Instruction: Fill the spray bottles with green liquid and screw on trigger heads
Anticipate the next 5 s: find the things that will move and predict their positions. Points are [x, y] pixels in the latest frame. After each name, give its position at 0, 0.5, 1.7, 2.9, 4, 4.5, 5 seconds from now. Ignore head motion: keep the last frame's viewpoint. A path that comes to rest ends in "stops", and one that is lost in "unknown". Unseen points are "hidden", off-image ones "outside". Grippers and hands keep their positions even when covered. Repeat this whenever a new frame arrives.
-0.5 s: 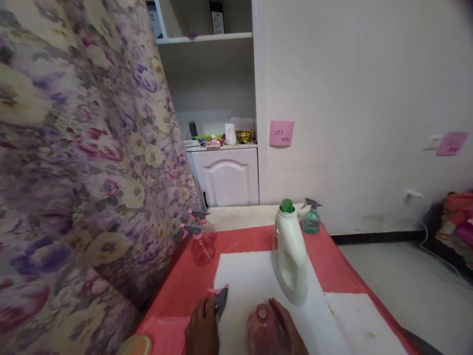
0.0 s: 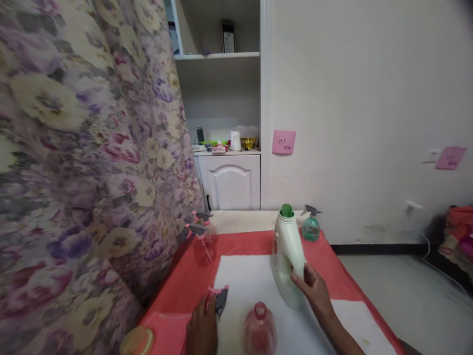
pale green detergent jug: [288, 257] hidden [332, 320] hidden [325, 319] [328, 320] [329, 320]

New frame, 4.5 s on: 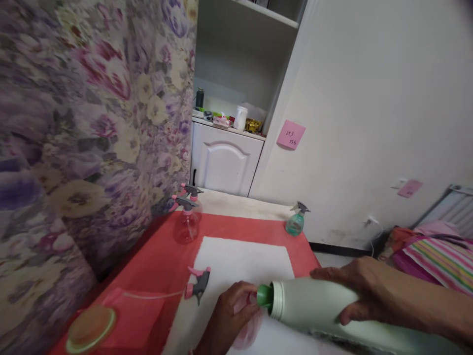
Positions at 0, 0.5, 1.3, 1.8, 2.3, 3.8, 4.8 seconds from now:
pale green detergent jug: [333, 314] [334, 314] [336, 314] [339, 314] [341, 315] [348, 315] [348, 314]

